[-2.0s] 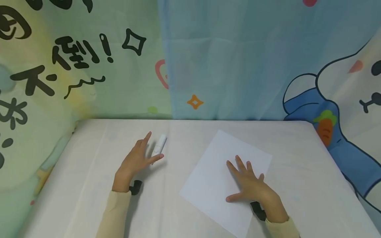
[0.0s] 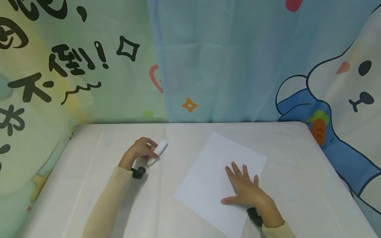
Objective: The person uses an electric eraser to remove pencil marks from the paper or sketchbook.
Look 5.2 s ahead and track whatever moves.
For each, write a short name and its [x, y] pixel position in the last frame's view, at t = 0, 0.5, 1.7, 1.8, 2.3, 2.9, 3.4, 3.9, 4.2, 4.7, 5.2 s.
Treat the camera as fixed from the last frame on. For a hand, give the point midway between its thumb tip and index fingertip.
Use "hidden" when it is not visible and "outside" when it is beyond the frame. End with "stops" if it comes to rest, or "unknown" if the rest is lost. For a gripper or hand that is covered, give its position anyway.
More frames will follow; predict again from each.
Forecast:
white electric eraser: [158, 151] [162, 154] [170, 142] [171, 142] [184, 141] [196, 141] [200, 139] [202, 140] stops
left hand: [172, 150] [175, 153] [185, 140] [187, 140] [199, 140] [210, 140] [214, 138] [217, 139] stops

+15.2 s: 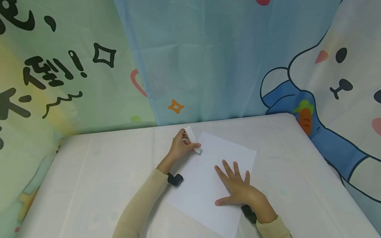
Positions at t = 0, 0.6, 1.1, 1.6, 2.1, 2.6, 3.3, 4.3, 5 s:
white electric eraser: [193, 140] [192, 141] [191, 143] [191, 144] [191, 145] [190, 147] stops
left hand: [207, 138] [207, 139] [206, 140] [205, 142] [205, 143] [205, 144] stops

